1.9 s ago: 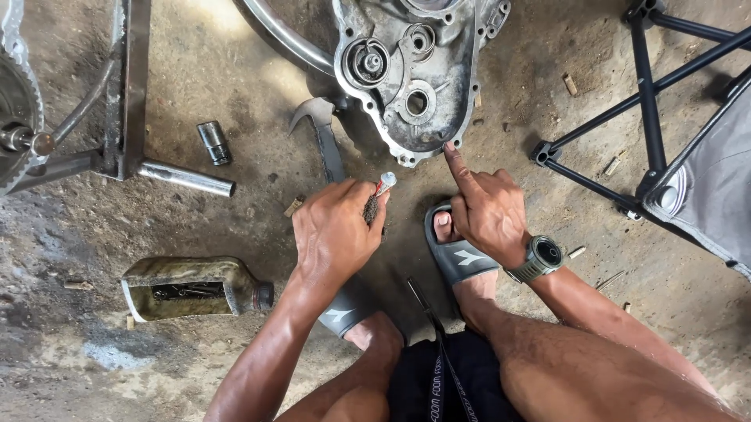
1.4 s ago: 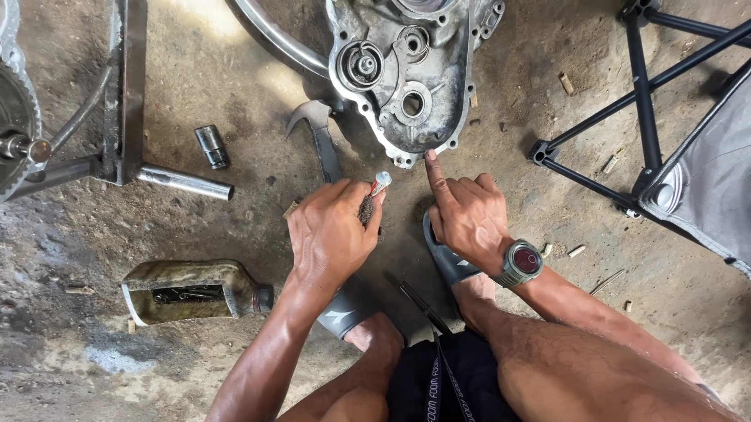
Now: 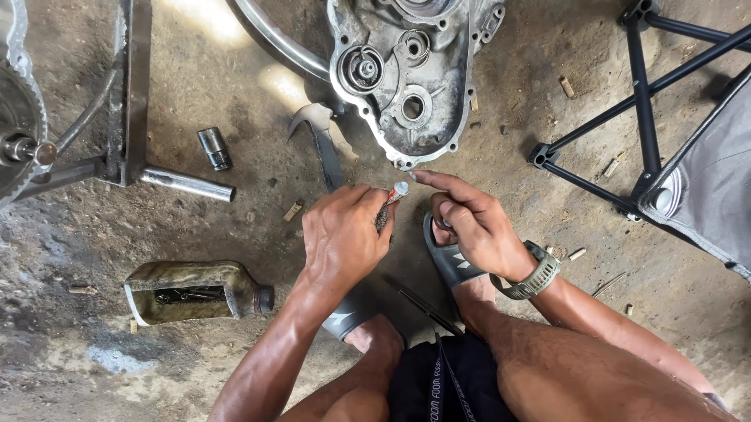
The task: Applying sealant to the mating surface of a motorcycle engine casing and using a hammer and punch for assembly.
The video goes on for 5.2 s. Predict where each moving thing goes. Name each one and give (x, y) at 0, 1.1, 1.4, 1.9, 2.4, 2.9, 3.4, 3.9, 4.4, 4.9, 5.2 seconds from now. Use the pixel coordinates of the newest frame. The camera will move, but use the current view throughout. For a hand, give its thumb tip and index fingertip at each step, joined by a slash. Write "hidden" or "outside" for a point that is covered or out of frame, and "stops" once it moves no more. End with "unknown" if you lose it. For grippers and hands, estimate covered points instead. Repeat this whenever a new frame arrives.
small crumpled sealant tube: (388, 206) (375, 194) (376, 195) (378, 195) (382, 196) (385, 198) (386, 198) (395, 200) (404, 202) stops
left hand: (394, 208)/(382, 208) (382, 193)/(370, 193) (384, 194)/(371, 194) (384, 193)/(373, 193) (388, 196)/(378, 195) (392, 195)/(382, 195) (394, 196)/(384, 198) (406, 200)/(396, 198) stops
right hand: (448, 207)/(415, 177) (439, 202)/(424, 160) (434, 201)/(415, 161) (458, 192)/(444, 148) (471, 180)/(457, 136) (480, 163)/(463, 121) (489, 146)/(474, 99) (505, 152)/(470, 132) (468, 190)/(427, 169) (472, 172)/(433, 157) (466, 180)/(427, 168)

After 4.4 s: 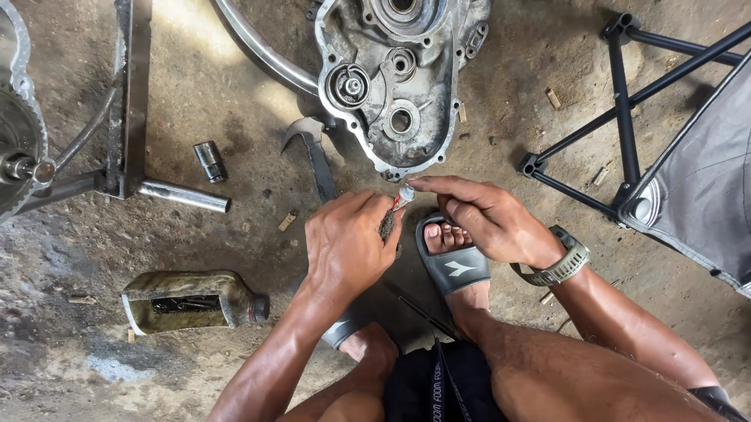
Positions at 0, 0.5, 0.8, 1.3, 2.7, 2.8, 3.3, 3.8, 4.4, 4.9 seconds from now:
small crumpled sealant tube: (393, 212) (390, 210) (392, 207) (387, 204) (380, 196) (380, 197) (382, 199) (384, 202) (389, 202) (399, 203)
left hand: (400, 212)/(390, 210) (397, 209)/(390, 208) (400, 208)/(388, 211) (395, 204)/(383, 203) (392, 188)/(376, 199) (392, 189)/(376, 198) (394, 190)/(378, 201) (397, 192)/(383, 203) (400, 196)/(389, 198) (409, 200)/(399, 200)
right hand: (454, 201)/(414, 181) (458, 183)/(420, 169) (452, 190)/(415, 180) (485, 148)/(448, 141) (474, 73)/(464, 26) (473, 83)/(461, 36) (462, 57)/(458, 4) (474, 90)/(462, 42) (464, 129)/(455, 84) (493, 163)/(450, 142)

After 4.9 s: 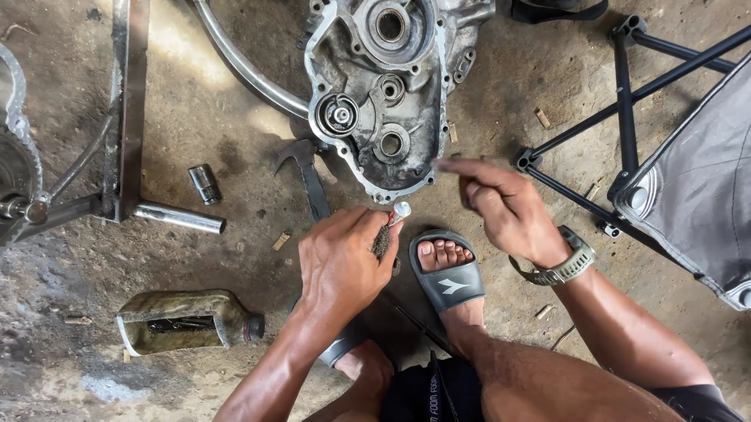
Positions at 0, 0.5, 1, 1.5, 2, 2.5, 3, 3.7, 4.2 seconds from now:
small crumpled sealant tube: (388, 229) (391, 228) (380, 228) (377, 229) stops
left hand: (398, 225)/(388, 225) (395, 228)/(391, 228) (388, 225)/(377, 225) stops
right hand: (481, 188)/(438, 168) (455, 208)/(412, 201) (463, 125)/(443, 83) (456, 141)/(442, 102) (458, 163)/(443, 125) (459, 189)/(439, 149) (453, 207)/(432, 180) (459, 195)/(436, 161) (458, 174)/(439, 141)

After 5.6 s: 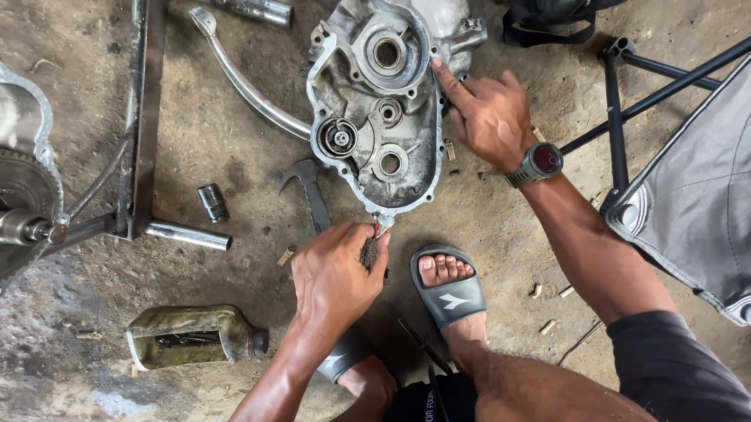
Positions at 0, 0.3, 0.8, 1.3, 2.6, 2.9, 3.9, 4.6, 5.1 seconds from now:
small crumpled sealant tube: (374, 240) (373, 239) (372, 240) (374, 241) (373, 243) (372, 240) (337, 192) (315, 172) (305, 154)
left hand: (384, 233)/(372, 241) (384, 232)/(372, 240) (381, 233)/(370, 240) (385, 233)/(372, 240) (383, 235)/(370, 244) (381, 233)/(368, 241) (338, 186)/(329, 196) (323, 162)/(313, 173) (314, 141)/(303, 154)
right hand: (449, 109)/(440, 61) (447, 93)/(438, 48) (452, 72)/(435, 25) (438, 108)/(435, 64) (452, 58)/(434, 23) (446, 50)/(423, 7) (391, 152)/(347, 150) (440, 12)/outside (406, 15)/outside

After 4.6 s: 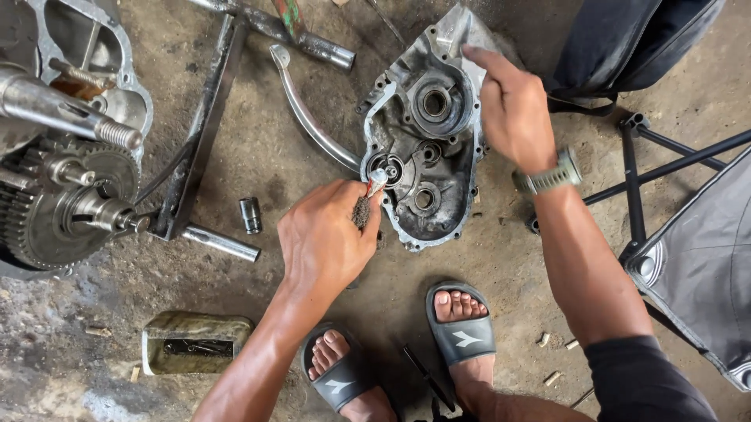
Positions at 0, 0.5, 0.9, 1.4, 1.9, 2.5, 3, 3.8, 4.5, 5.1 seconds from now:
small crumpled sealant tube: (367, 198) (365, 182) (368, 178) (381, 174) (387, 167) (372, 131) (375, 131) (372, 142) (379, 145) (391, 153)
left hand: (377, 191)/(364, 199) (376, 172)/(362, 181) (380, 169)/(365, 177) (381, 174)/(375, 175) (385, 173)/(374, 177) (380, 130)/(367, 134) (383, 128)/(368, 132) (379, 140)/(367, 141) (386, 144)/(369, 147) (400, 153)/(384, 154)
right hand: (494, 78)/(467, 48) (456, 74)/(436, 42) (454, 61)/(433, 24) (455, 143)/(407, 134) (451, 142)/(403, 137) (462, 83)/(440, 47) (452, 74)/(429, 36) (458, 93)/(438, 53) (462, 94)/(443, 58) (483, 91)/(460, 58)

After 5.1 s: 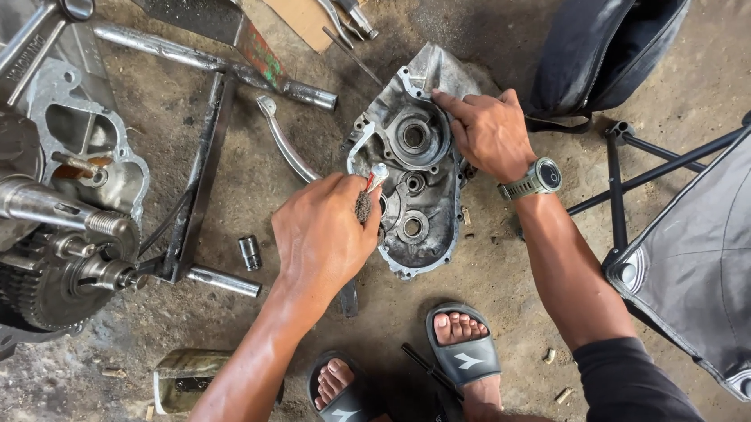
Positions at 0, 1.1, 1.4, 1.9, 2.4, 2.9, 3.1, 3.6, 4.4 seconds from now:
small crumpled sealant tube: (368, 193) (360, 198) (356, 197) (315, 200) (310, 209) (309, 214) stops
left hand: (376, 193)/(362, 194) (369, 190)/(353, 200) (366, 190)/(351, 198) (328, 192)/(314, 198) (325, 209)/(310, 209) (323, 213)/(308, 212) stops
right hand: (460, 120)/(434, 93) (424, 123)/(413, 82) (422, 105)/(405, 67) (413, 119)/(383, 92) (407, 153)/(380, 123) (404, 162)/(384, 133) (400, 160)/(376, 126) (390, 149)/(360, 115) (390, 143)/(368, 104)

